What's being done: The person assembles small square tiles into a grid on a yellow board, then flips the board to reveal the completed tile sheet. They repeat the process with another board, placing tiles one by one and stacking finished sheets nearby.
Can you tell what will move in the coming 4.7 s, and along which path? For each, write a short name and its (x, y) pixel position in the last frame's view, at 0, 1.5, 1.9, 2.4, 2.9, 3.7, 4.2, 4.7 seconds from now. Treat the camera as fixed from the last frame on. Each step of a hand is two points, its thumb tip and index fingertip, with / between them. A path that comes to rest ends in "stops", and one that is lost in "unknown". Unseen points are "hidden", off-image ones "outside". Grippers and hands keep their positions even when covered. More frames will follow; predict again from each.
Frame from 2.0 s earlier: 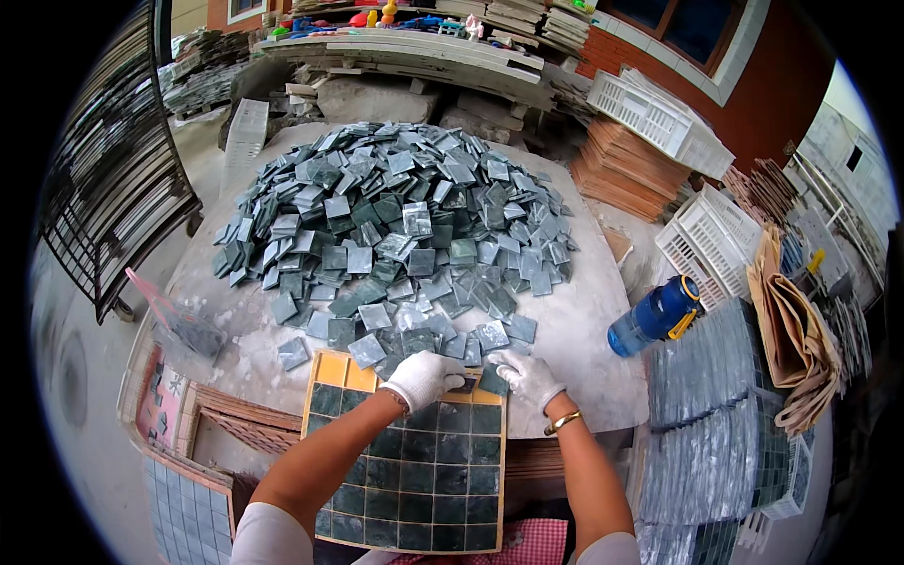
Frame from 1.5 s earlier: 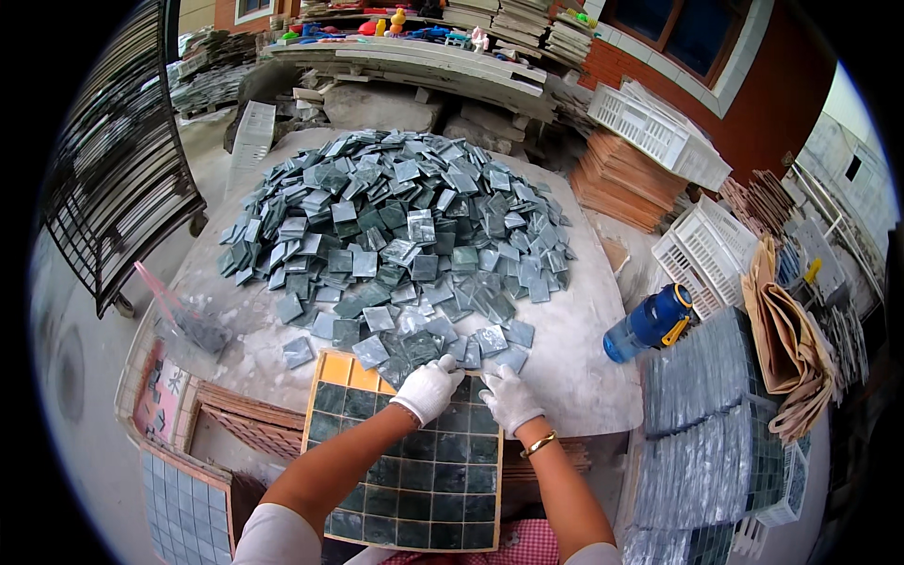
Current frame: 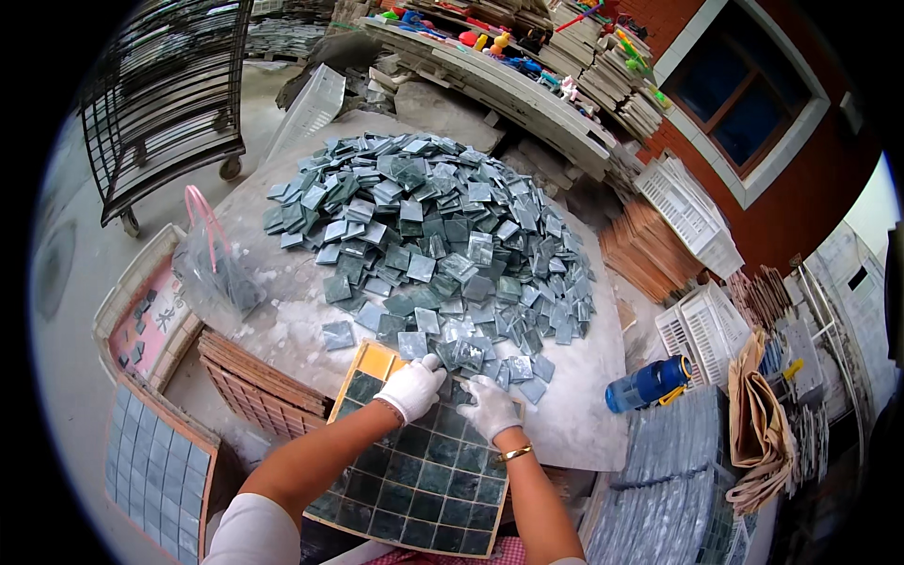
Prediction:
yellow grid tray: (412, 459) (412, 459) (412, 459) (412, 459) (410, 454) (404, 463) (400, 473) (402, 473)
left hand: (435, 404)/(440, 381) (374, 373)/(391, 350) (374, 370)/(391, 347) (370, 377)/(377, 371) (367, 376)/(372, 365) (369, 443)/(356, 389) (407, 448)/(400, 401) (427, 446)/(416, 394)
right hand: (460, 404)/(465, 382) (416, 384)/(422, 359) (431, 392)/(442, 363) (436, 404)/(434, 381) (460, 499)/(467, 482) (460, 521)/(490, 499) (461, 531)/(488, 510) (460, 530)/(488, 508)

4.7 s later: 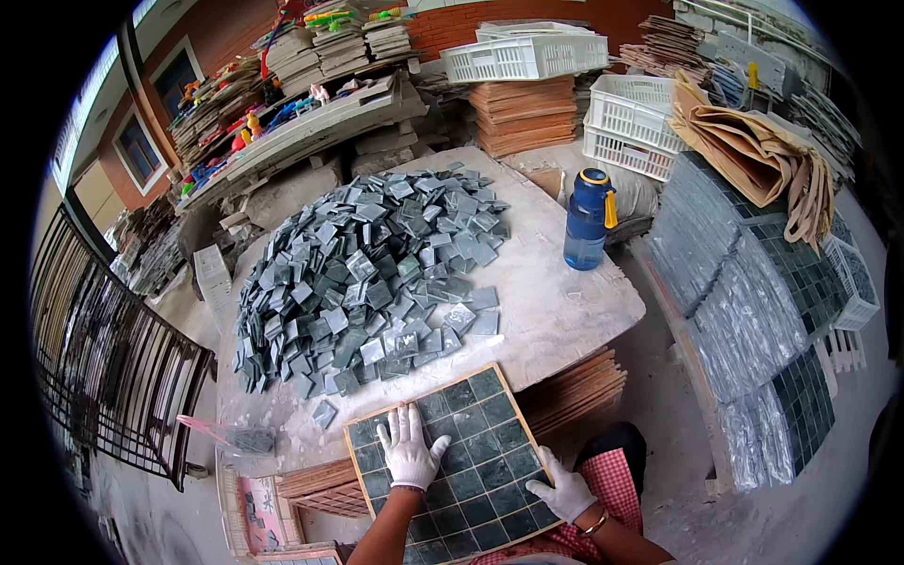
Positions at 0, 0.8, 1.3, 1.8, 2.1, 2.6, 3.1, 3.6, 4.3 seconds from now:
left hand: (450, 436)/(409, 406) (375, 451)/(348, 432) (391, 519)/(398, 507) (414, 510)/(379, 488) (433, 465)/(403, 434) (398, 549)/(373, 523) (322, 552)/(332, 531) (409, 536)/(383, 514) (386, 532)/(400, 515)
right hand: (529, 483)/(547, 445) (545, 467)/(557, 437) (397, 545)/(381, 502) (552, 444)/(571, 415) (520, 426)/(542, 414) (463, 549)/(449, 505) outside/(387, 561) (538, 496)/(549, 454) (450, 427)/(455, 383)

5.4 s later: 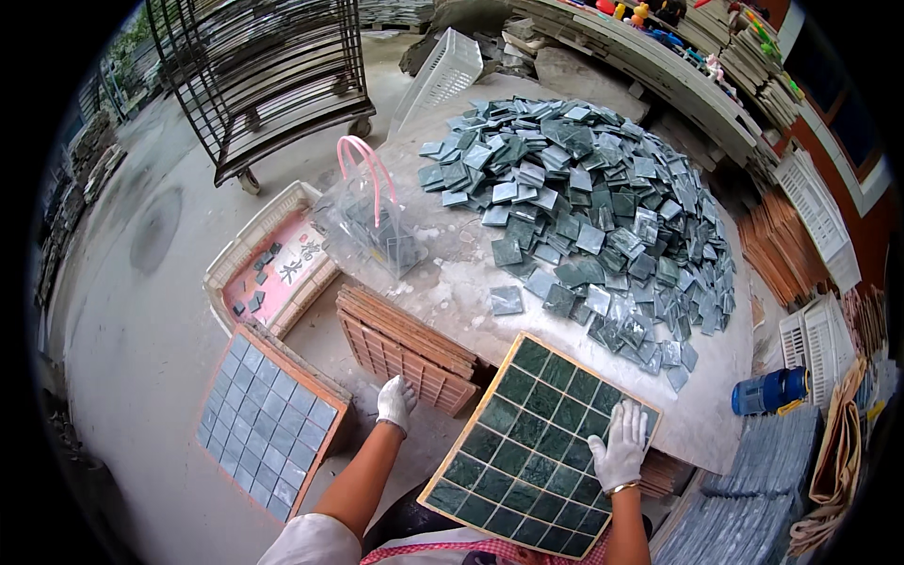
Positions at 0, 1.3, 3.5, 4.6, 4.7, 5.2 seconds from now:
orange grid tray: (403, 367) (388, 368) (580, 477) (556, 460) (552, 457) (552, 451)
left hand: (399, 370)/(405, 375) (404, 386)/(398, 378) (424, 476)/(427, 451) (464, 408)/(472, 404) (474, 410)/(480, 404) (488, 405)/(492, 402)
right hand: (588, 439)/(621, 407) (625, 527)/(634, 523) (603, 515)/(589, 506) (604, 485)/(595, 479) (599, 481)/(593, 472) (604, 475)/(597, 468)

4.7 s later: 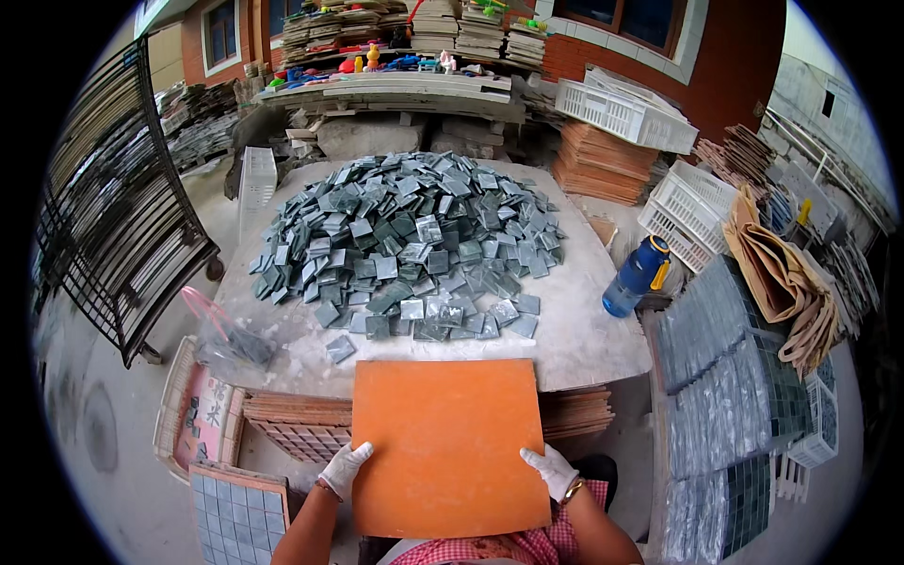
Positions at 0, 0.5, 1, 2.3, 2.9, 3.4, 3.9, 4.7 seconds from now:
yellow grid tray: hidden hidden (462, 453) (447, 454) (448, 454) (453, 299) (440, 277) (441, 286)
orange grid tray: (448, 448) (445, 441) (471, 546) (452, 457) (448, 455) stops
left hand: (371, 443)/(379, 438) (377, 434)/(385, 431) (357, 422)/(367, 409) (388, 400)/(389, 378) (345, 518)/(345, 490) (323, 280)/(322, 246) (378, 304)/(364, 290) (524, 437)/(501, 385)
right hand: (522, 448)/(518, 443) (521, 440)/(516, 439) (569, 413)/(568, 399) (503, 391)/(503, 377) (560, 497)/(550, 475) (584, 306)/(577, 285) (512, 306)/(526, 300) (622, 429)/(612, 424)

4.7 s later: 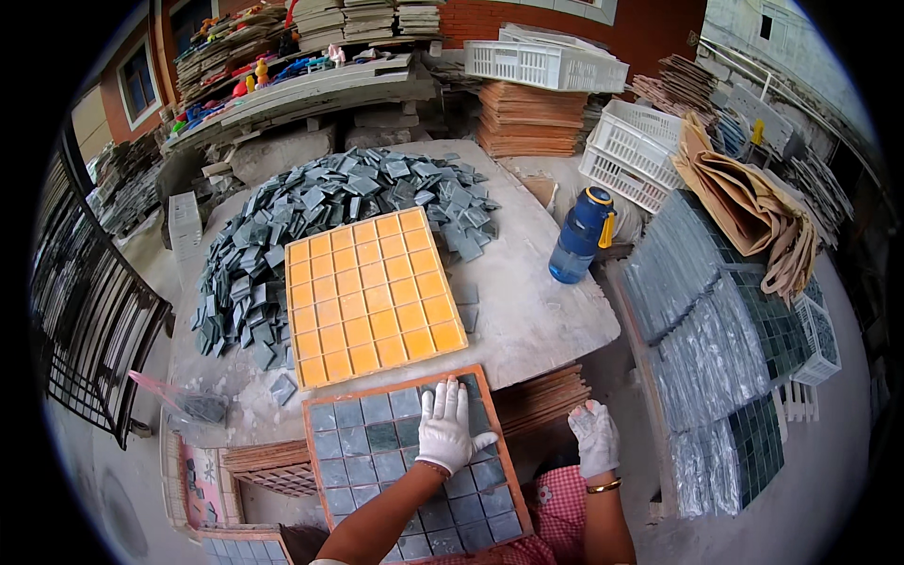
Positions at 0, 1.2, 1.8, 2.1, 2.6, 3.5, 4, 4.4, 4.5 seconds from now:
orange grid tray: (412, 473) (416, 462) (415, 466) (417, 469) (423, 463) (415, 464) (421, 462) (428, 455) (430, 455)
left hand: (496, 437)/(458, 386) (522, 480)/(508, 434) (437, 502)/(408, 464) (437, 523)/(404, 488) (499, 519)/(469, 470) (524, 515)/(513, 476) (438, 527)/(401, 490) (389, 533)/(342, 498) (394, 527)/(342, 495)
right hand: (602, 406)/(591, 401) (578, 430)/(573, 422) (500, 499)/(531, 455) (482, 469)/(521, 421) (535, 490)/(524, 482) (548, 497)/(519, 490) (549, 484)/(520, 484) (555, 487)/(527, 486) (550, 484)/(527, 485)

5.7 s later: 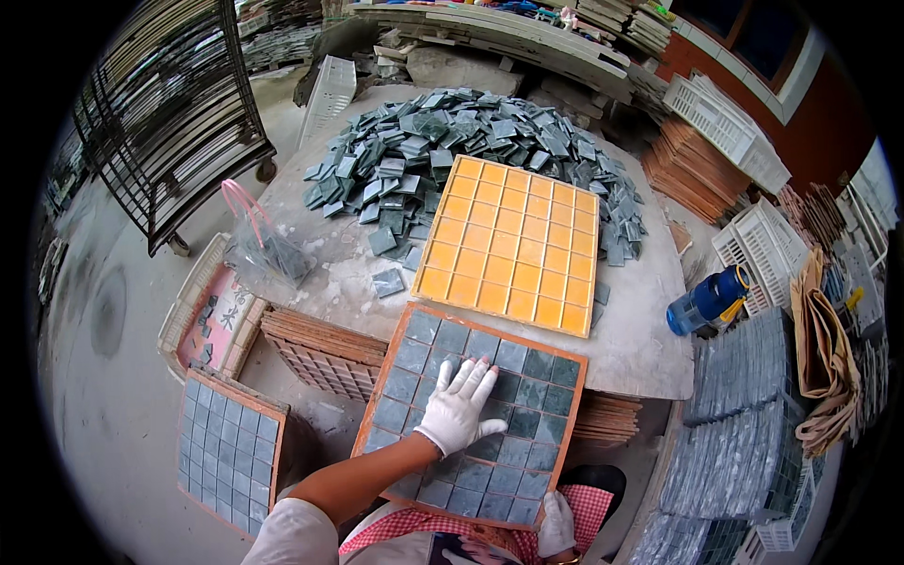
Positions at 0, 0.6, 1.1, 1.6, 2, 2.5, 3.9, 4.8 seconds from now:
orange grid tray: (472, 417) (468, 417) (470, 421) (471, 420) (465, 422) (469, 418) (465, 412) (273, 432)
left hand: (501, 419)/(482, 360) (546, 424)/(542, 370) (437, 377)/(410, 323) (428, 432)/(408, 373) (470, 490)/(457, 429) (514, 506)/(531, 459) (480, 469)/(476, 423) (232, 497)/(242, 488)
right hand: (550, 491)/(539, 492) (546, 495)/(534, 496) (541, 491)/(530, 490) (542, 493)/(534, 491) (543, 491)/(531, 488) (550, 492)/(539, 484) (549, 491)/(535, 494) (368, 423)/(371, 417)

